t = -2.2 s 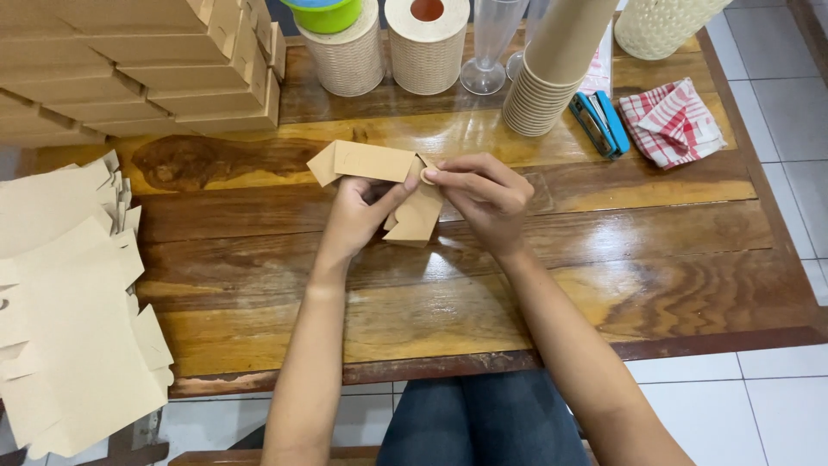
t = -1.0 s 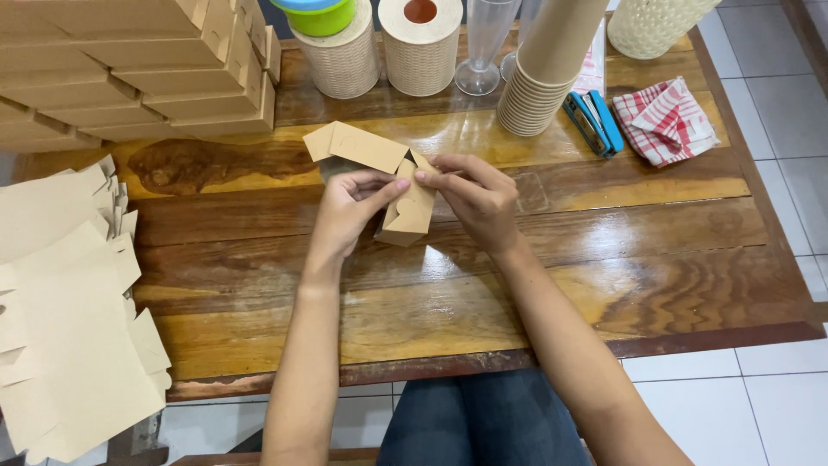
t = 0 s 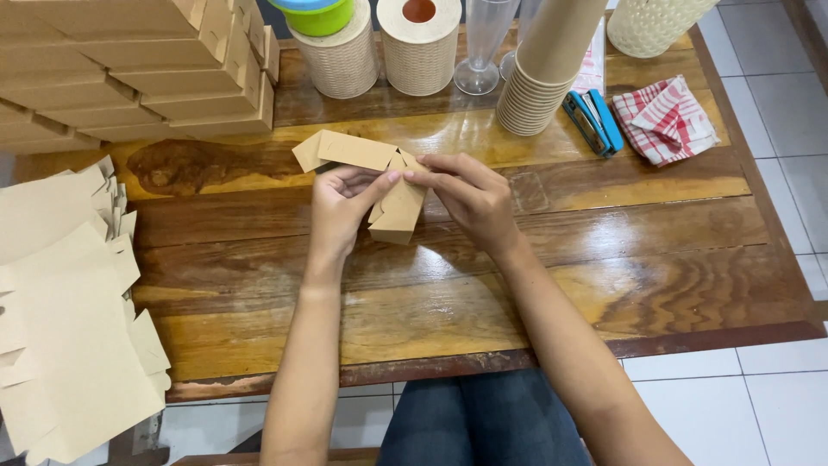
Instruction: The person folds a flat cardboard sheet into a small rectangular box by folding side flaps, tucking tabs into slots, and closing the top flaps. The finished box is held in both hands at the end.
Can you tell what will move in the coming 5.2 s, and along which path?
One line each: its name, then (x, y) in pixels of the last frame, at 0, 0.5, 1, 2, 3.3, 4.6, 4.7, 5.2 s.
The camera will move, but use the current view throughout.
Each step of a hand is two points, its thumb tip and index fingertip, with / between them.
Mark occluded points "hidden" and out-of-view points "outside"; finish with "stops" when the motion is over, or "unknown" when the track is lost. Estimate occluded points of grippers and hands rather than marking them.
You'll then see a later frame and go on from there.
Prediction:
left hand: (404, 174)/(394, 167) (391, 175)/(393, 166) (396, 175)/(395, 162) (384, 170)/(388, 157) (394, 170)/(396, 160) (393, 180)/(389, 163) (391, 180)/(377, 160) (392, 181)/(379, 167)
right hand: (428, 171)/(411, 178) (432, 169)/(415, 174) (432, 164)/(417, 167) (421, 172)/(412, 168) (422, 175)/(419, 170) (417, 178)/(421, 144) (417, 178)/(418, 150) (413, 191)/(413, 170)

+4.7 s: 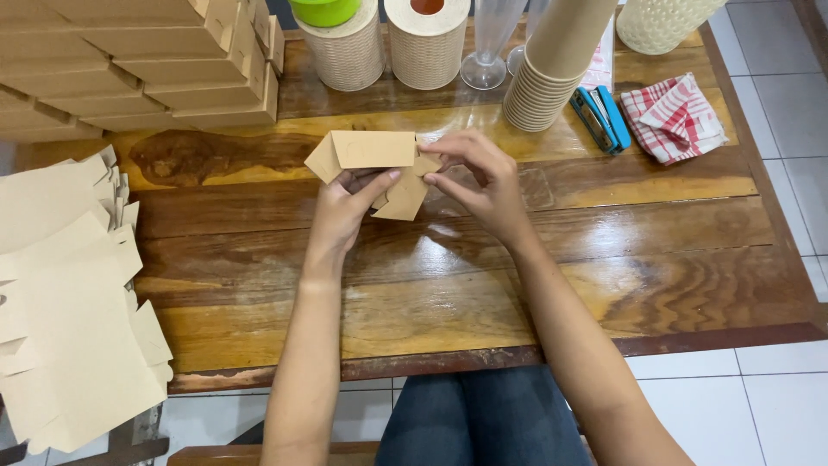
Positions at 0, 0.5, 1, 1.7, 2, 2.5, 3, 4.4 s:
brown cardboard box: (378, 166) (374, 169) (374, 180) (370, 186) (374, 185) (380, 180) (366, 171) (375, 164)
left hand: (398, 174)/(383, 154) (399, 175)/(385, 161) (405, 190)/(370, 152) (397, 200)/(370, 165) (417, 190)/(387, 162) (427, 181)/(393, 151) (404, 158)/(390, 149) (423, 163)/(412, 155)
right hand: (424, 172)/(426, 144) (420, 185)/(420, 164) (417, 186)/(416, 154) (427, 175)/(428, 158) (427, 172)/(427, 155) (423, 169)/(428, 137) (400, 207)/(417, 188) (432, 167)/(452, 174)

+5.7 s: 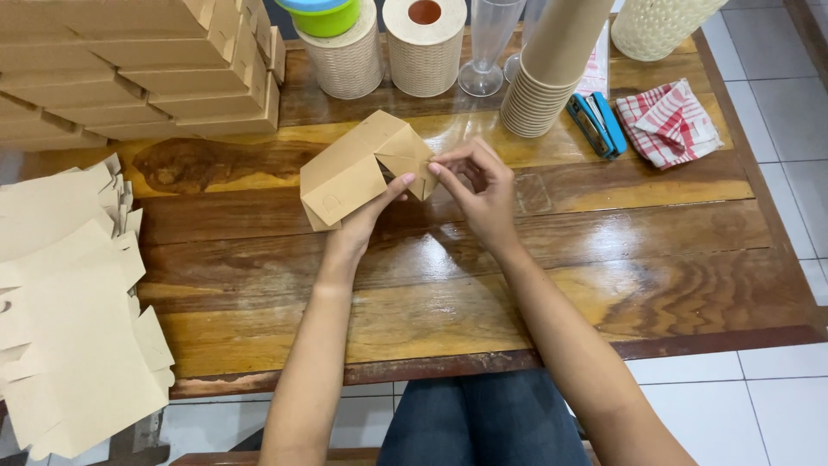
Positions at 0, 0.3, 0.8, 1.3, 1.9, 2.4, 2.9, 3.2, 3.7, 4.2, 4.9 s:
brown cardboard box: (367, 167) (365, 167) (364, 165) (367, 169) (361, 171) (368, 176) (370, 184) (373, 182) (386, 168) (405, 165) (376, 156)
left hand: (412, 171)/(402, 165) (419, 173)/(409, 169) (426, 176)/(415, 176) (406, 175)/(403, 168) (404, 180)/(405, 156) (416, 181)/(396, 149) (372, 197)/(404, 182) (395, 211)/(424, 186) (435, 223)/(426, 173) (407, 161)/(414, 158) (407, 180)/(413, 175)
right hand: (431, 166)/(438, 157) (428, 170)/(435, 163) (425, 173)/(432, 163) (422, 172)/(427, 166) (422, 180)/(428, 146) (431, 172)/(434, 148) (419, 183)/(422, 144) (399, 218)/(392, 192) (395, 217)/(399, 175) (435, 174)/(425, 162) (437, 159)/(441, 158)

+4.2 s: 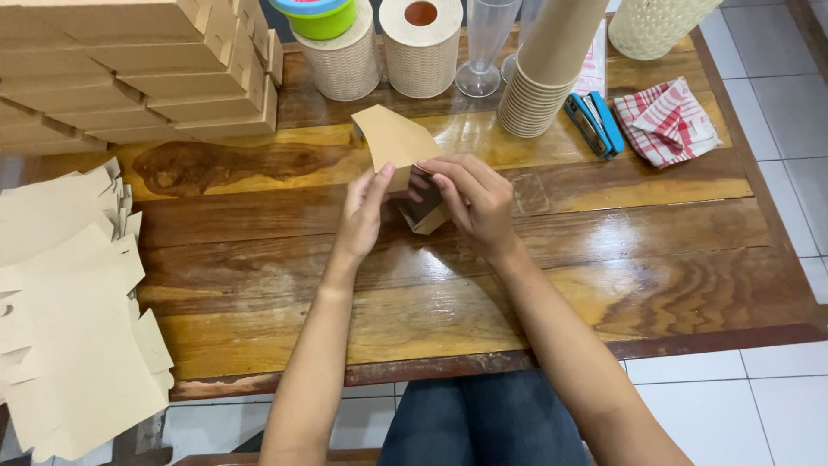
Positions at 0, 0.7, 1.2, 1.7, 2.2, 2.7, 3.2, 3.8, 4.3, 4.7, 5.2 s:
brown cardboard box: (402, 166) (374, 157) (369, 164) (364, 183) (370, 180) (369, 181) (370, 182) (368, 184) (365, 185) (374, 186) (386, 183)
left hand: (404, 162)/(412, 159) (404, 181)/(411, 176) (373, 197)/(395, 163) (402, 186)/(404, 187) (422, 175)/(408, 177) (422, 173)/(413, 172) (427, 175)/(418, 172) (423, 177)/(415, 173) (425, 175)/(416, 169) (430, 174)/(425, 164) (424, 177)/(433, 158)
right hand: (432, 175)/(422, 163) (434, 159)/(437, 159) (435, 171)/(440, 164) (445, 162)/(450, 160) (423, 168)/(427, 162) (422, 170)/(427, 163) (424, 166)/(427, 161) (421, 171)/(423, 164) (422, 170)/(427, 160) (427, 167)/(433, 161) (431, 164)/(443, 156)

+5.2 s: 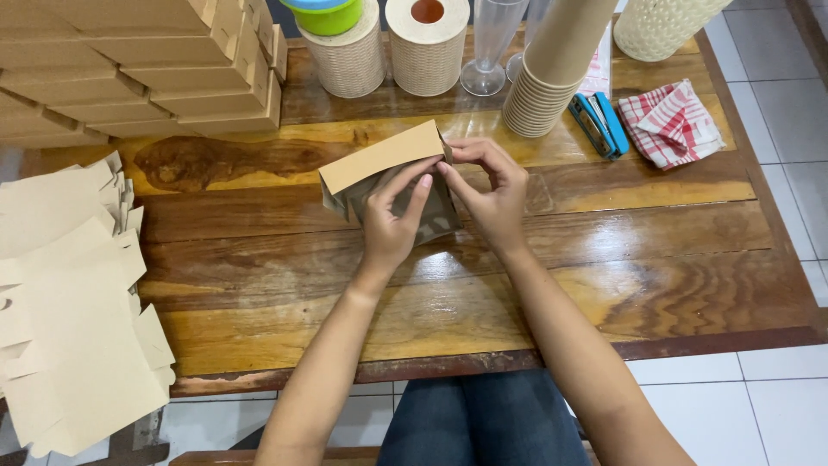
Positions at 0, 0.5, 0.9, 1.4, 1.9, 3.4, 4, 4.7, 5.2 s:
brown cardboard box: (392, 181) (397, 186) (406, 185) (432, 179) (434, 185) (448, 189) stops
left hand: (430, 176)/(440, 157) (427, 182)/(435, 165) (441, 185)/(452, 161) (402, 161)/(372, 127) (391, 155)/(374, 127) (421, 173)/(417, 170) (423, 171)/(421, 171) (421, 169)/(418, 167) (415, 167)/(416, 164)
right hand: (437, 163)/(450, 155) (452, 163)/(456, 168) (462, 156)/(471, 164) (499, 142)/(505, 152) (480, 140)/(496, 143) (442, 165)/(440, 170) (435, 172)/(437, 170) (433, 174)/(430, 170) (430, 174)/(429, 172)

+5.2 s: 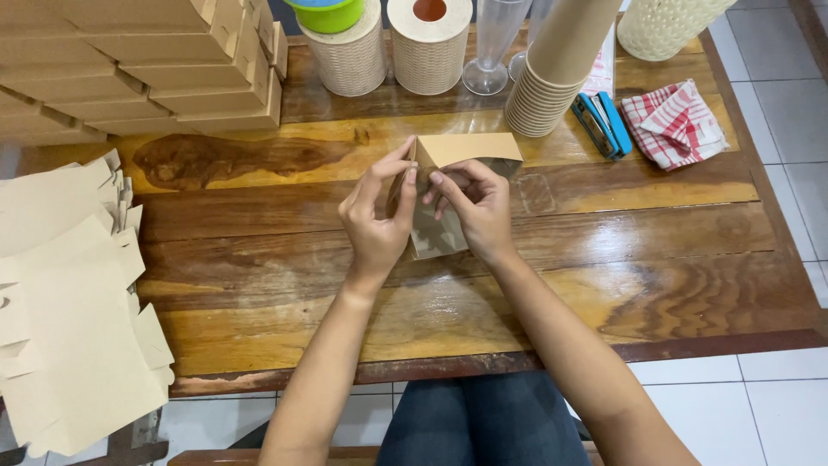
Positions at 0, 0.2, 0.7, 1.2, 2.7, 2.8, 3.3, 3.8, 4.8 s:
brown cardboard box: (453, 189) (454, 188) (455, 186) (460, 187) (474, 194) (474, 195) (435, 188) (429, 181) (420, 182)
left hand: (418, 168)/(420, 165) (419, 168)/(421, 166) (420, 168)/(420, 170) (429, 175)/(427, 174) (414, 180)/(411, 186) (409, 182)/(407, 189) (377, 168)/(372, 179) (372, 168)/(368, 180) (374, 158)/(355, 150)
right hand: (433, 175)/(432, 173) (434, 175)/(433, 173) (432, 177)/(432, 172) (440, 178)/(443, 178) (434, 185)/(433, 177) (432, 185)/(434, 176) (412, 196)/(400, 191) (447, 192)/(443, 181) (469, 157)/(469, 126)

